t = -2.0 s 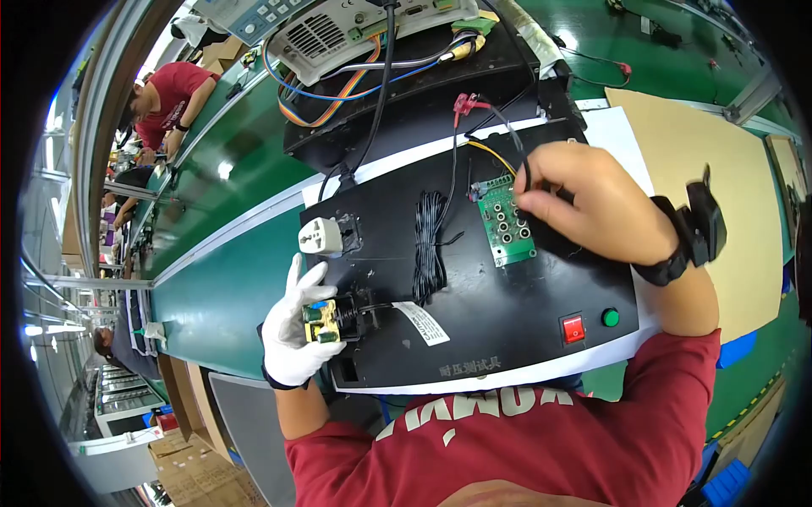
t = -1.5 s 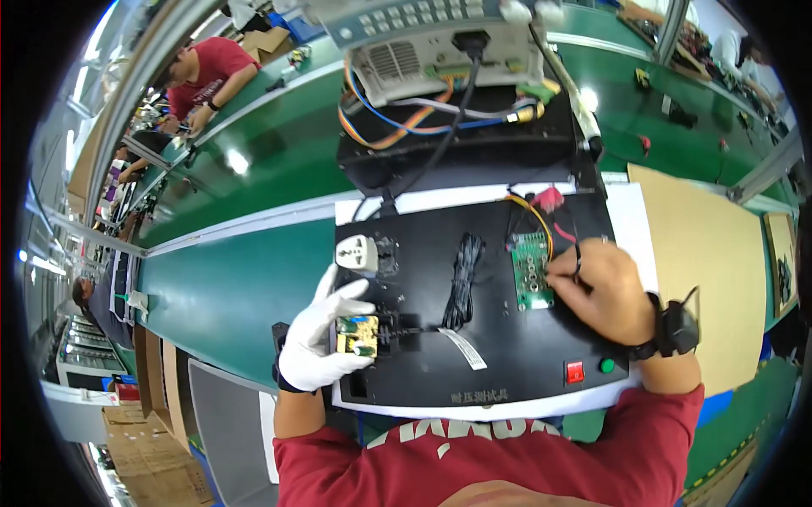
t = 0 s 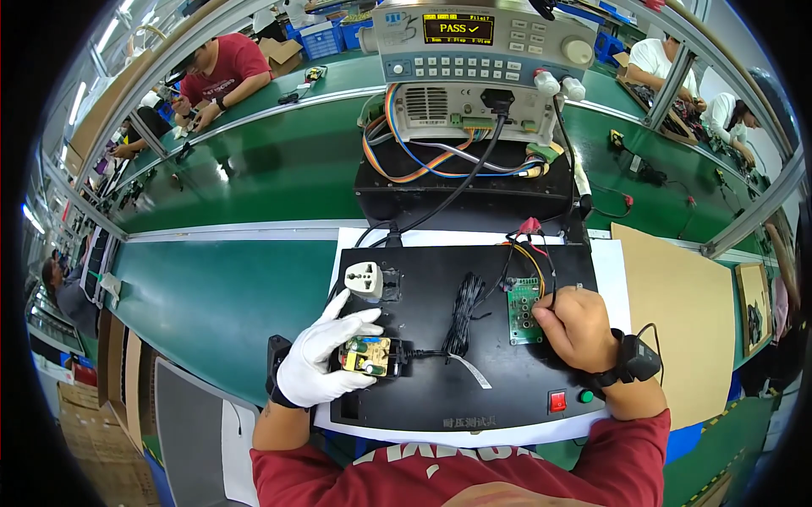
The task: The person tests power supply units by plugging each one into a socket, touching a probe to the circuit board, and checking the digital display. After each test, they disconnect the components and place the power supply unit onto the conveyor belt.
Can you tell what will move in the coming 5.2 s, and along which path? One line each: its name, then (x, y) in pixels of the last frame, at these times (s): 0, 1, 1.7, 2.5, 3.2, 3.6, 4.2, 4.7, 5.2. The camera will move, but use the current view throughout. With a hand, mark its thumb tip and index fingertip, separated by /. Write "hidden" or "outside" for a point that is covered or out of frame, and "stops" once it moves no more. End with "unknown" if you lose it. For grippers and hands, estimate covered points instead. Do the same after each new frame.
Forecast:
open power supply unit with black cable: (368, 356) (205, 281) (309, 121) stops
open power supply unit with black cable: (617, 139) (617, 139) (617, 139) (607, 156) (573, 388) (550, 405) (450, 376) (389, 357) (304, 317)
left hand: (372, 385)/(367, 318) (212, 302)/(172, 253) (340, 153)/(340, 144) (304, 181)/(305, 166) (524, 397)/(556, 320) (511, 401)/(543, 336) (476, 404)/(506, 344) (439, 403)/(432, 317) (225, 338)/(192, 240)
right hand: (539, 314)/(549, 311) (632, 251)/(623, 274) (609, 192)/(619, 175) (588, 177)/(607, 166) (566, 382)/(577, 339) (537, 409)/(543, 351) (644, 266)/(646, 225) (615, 275)/(619, 272) (645, 239)/(645, 238)

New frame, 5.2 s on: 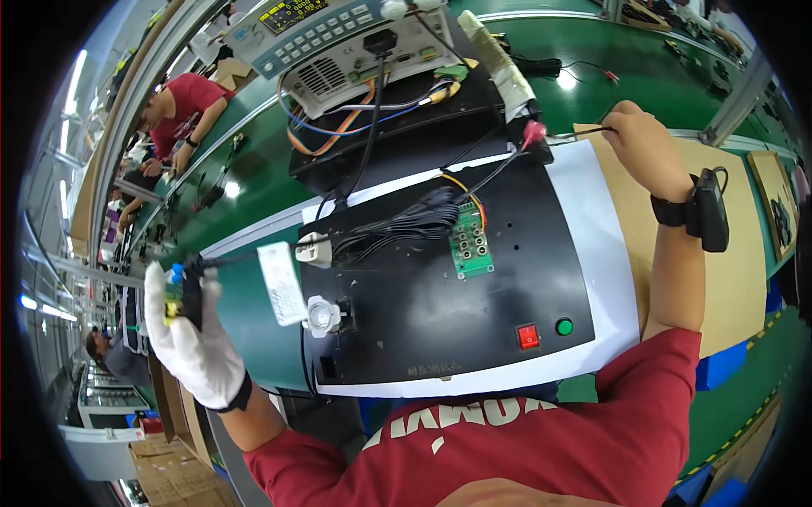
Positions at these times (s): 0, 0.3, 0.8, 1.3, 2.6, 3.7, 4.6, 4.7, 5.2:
open power supply unit with black cable: (181, 292) (192, 279) (284, 300) (299, 290) (318, 274) (247, 302) (197, 324) (203, 331) (89, 297)
left hand: (173, 322)/(156, 266) (211, 286)/(186, 247) (302, 309)/(272, 271) (294, 323)/(275, 270) (326, 352)/(296, 284) (340, 344)/(309, 282) (347, 338)/(281, 272) (347, 337)/(276, 274) (163, 255)/(141, 247)
right hand: (613, 131)/(615, 131) (571, 183)/(573, 186) (497, 197)/(491, 204) (485, 204)/(481, 211) (479, 251)/(496, 241) (481, 245)/(498, 238) (554, 233)/(563, 221) (619, 284)/(624, 268) (411, 37)/(407, 42)

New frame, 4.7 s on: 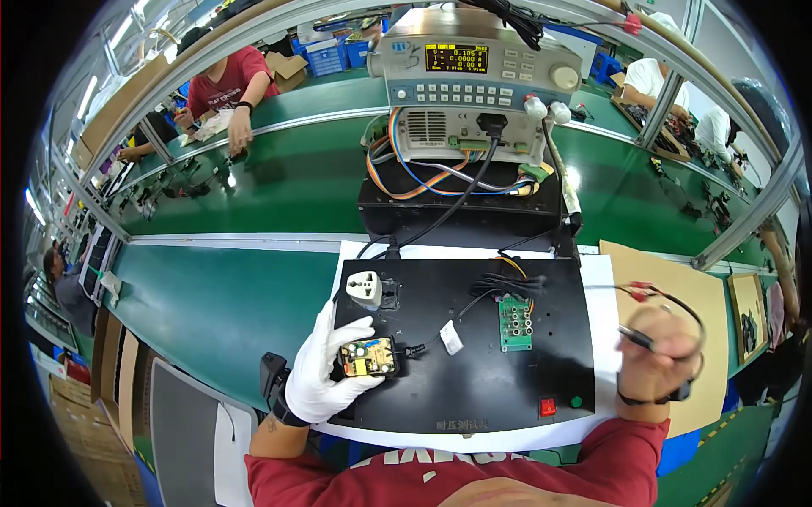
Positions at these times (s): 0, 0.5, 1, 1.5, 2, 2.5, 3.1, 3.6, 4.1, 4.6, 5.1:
open power supply unit with black cable: (368, 357) (167, 219) (259, 182) (348, 124) stops
left hand: (381, 381)/(329, 300) (195, 222)/(164, 198) (280, 184)/(260, 182) (354, 200)/(360, 182) (340, 207)/(344, 182) (335, 207)/(342, 183) stops
right hand: (657, 357)/(657, 350) (585, 164)/(565, 157) (595, 303)/(592, 278) (625, 258)/(634, 244) (599, 247)/(604, 241) (598, 247)/(600, 245) (592, 255)/(595, 257) (589, 256)/(593, 255) (592, 251)/(602, 251) stops

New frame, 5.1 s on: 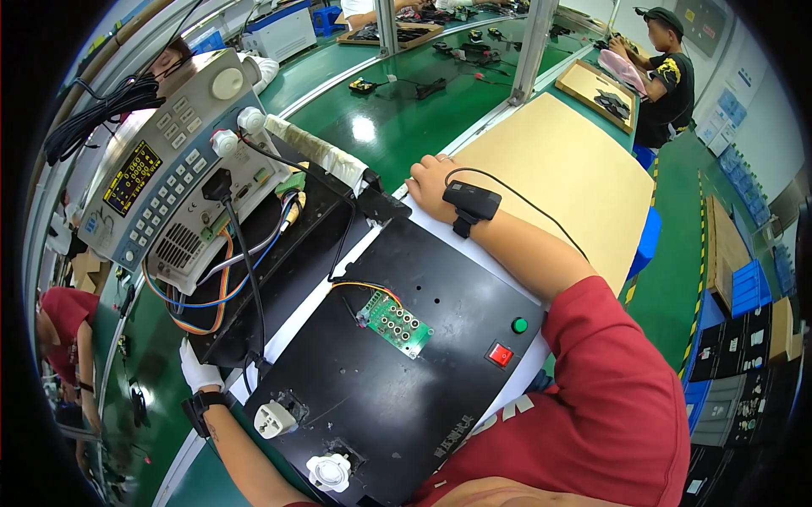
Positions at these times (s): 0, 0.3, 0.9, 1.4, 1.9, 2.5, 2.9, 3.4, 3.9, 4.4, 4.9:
open power supply unit with black cable: (362, 86) (362, 86) (362, 86) (362, 86) (362, 86) (382, 114) (386, 144) outside (448, 399) (484, 394) (220, 471)
left hand: (201, 355)/(187, 335) (201, 355)/(187, 335) (202, 352)/(188, 335) (185, 342)/(181, 337) (223, 393)/(213, 384) (222, 391)/(213, 382) (221, 387)/(205, 380) (414, 417)/(368, 376) (448, 421)/(420, 382) (487, 420)/(461, 401) (270, 498)/(176, 493)
right hand: (411, 183)/(420, 177) (413, 182)/(422, 177) (415, 182)/(423, 179) (413, 180)/(423, 175) (417, 101)/(413, 91) (475, 97)/(477, 94) (422, 127)/(424, 116) (501, 333)/(456, 298) (494, 382)/(440, 364) (406, 163)/(400, 153) (486, 79)/(469, 72)

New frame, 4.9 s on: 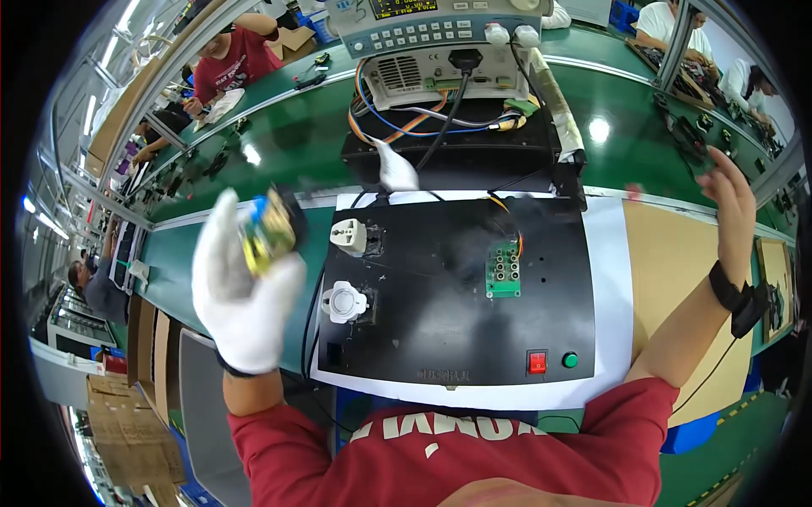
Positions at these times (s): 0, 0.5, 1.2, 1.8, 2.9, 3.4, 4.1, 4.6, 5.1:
open power supply unit with black cable: (269, 231) (324, 275) (344, 294) (341, 307) (362, 314) (363, 315) (368, 313) (359, 308) (333, 296)
left hand: (297, 261)/(236, 193) (319, 286)/(293, 239) (348, 315)/(304, 258) (352, 334)/(335, 258) (358, 336)/(359, 273) (358, 333)/(359, 278) (360, 332)/(357, 270) (357, 333)/(332, 257) (296, 330)/(248, 248)
right hand: (714, 172)/(706, 154) (582, 271)/(584, 274) (537, 252)/(546, 258) (515, 256)/(528, 250) (521, 273)/(526, 264) (515, 268)/(522, 258) (523, 264)/(528, 260) (679, 291)/(655, 278) (799, 304)/(789, 299)

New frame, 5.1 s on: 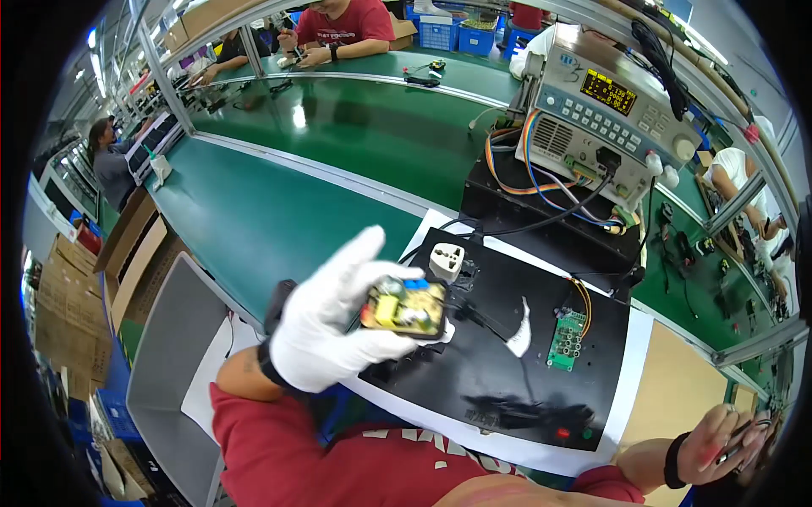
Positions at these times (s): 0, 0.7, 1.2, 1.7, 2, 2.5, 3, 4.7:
open power supply unit with black cable: (405, 308) (362, 130) (436, 96) stops
open power supply unit with black cable: (666, 212) (666, 212) (666, 212) hidden hidden hidden hidden (596, 330)
left hand: (405, 343)/(384, 231) (378, 138)/(364, 133) (441, 193)/(449, 180) (420, 198)/(416, 179) (421, 196)/(417, 179) (427, 194)/(425, 183) (428, 195)/(429, 185) (616, 354)/(615, 322)
right hand: (761, 427)/(755, 422) (648, 344)/(649, 326) (664, 287)/(672, 279) (676, 309)/(679, 300) (671, 289)/(682, 279) (656, 261)/(664, 260) (657, 247)/(661, 241) (622, 352)/(628, 329)

